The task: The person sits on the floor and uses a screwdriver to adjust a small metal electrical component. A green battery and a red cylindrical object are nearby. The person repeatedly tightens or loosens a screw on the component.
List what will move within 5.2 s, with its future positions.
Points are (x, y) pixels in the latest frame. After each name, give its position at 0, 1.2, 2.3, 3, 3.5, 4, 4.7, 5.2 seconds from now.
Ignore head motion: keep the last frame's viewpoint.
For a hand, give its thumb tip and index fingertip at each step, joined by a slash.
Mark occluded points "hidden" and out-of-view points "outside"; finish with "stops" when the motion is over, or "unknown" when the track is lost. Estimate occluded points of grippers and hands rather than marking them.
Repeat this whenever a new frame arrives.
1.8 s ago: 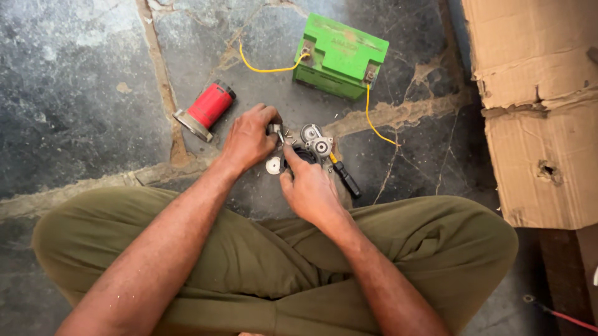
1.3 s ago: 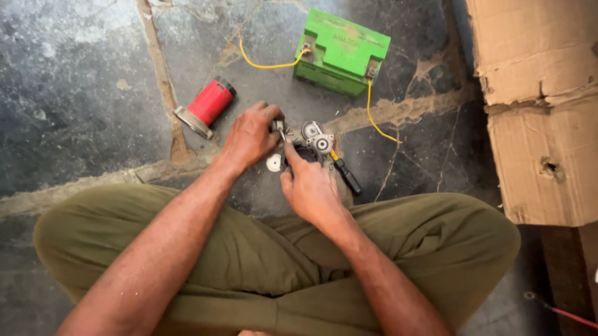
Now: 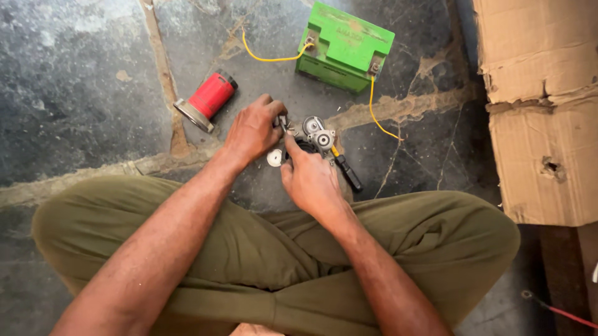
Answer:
yellow and green handled blade tool: (285, 132) (284, 135) (288, 151) (289, 152) (287, 148) (288, 151) (283, 135) (282, 138)

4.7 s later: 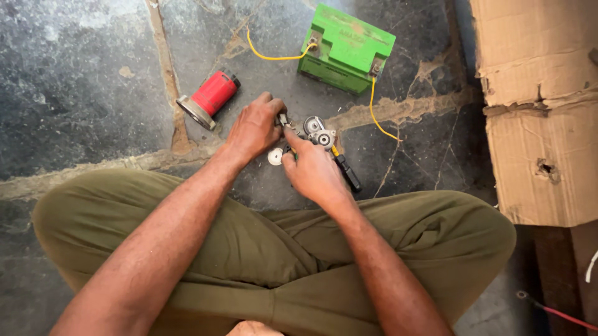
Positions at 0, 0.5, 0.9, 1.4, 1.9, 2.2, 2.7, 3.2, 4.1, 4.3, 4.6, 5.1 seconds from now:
yellow and green handled blade tool: (285, 129) (285, 131) (283, 126) (282, 129) (284, 128) (283, 127) (283, 129) (283, 128) (309, 111) (301, 115) (307, 118) (284, 130)
left hand: (278, 124)/(282, 111) (277, 124)/(282, 110) (279, 125)/(281, 112) (278, 121)/(281, 109) (279, 124)/(281, 113) (278, 123)/(281, 112) (279, 125)/(282, 112) (279, 123)/(282, 112) (277, 117)/(275, 97) (276, 117)/(272, 88) (276, 116)/(277, 103) (272, 114)/(276, 105)
right hand: (288, 155)/(289, 129) (286, 164)/(288, 132) (286, 161)/(287, 130) (286, 158)/(286, 129) (287, 159)/(287, 131) (285, 161)/(286, 130) (285, 161)/(286, 130) (286, 160)/(287, 131) (303, 139)/(320, 105) (294, 148)/(305, 117) (300, 141)/(310, 112) (287, 162)/(288, 136)

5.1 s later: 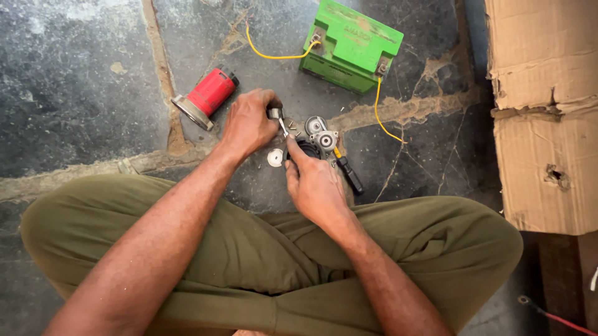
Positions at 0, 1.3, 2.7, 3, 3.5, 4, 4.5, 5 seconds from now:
right hand: (288, 165)/(289, 137) (285, 163)/(286, 135) (284, 160)/(285, 133) (283, 160)/(284, 133) (283, 160)/(284, 131) (284, 159)/(284, 131) (285, 158)/(286, 131) (295, 155)/(296, 129)

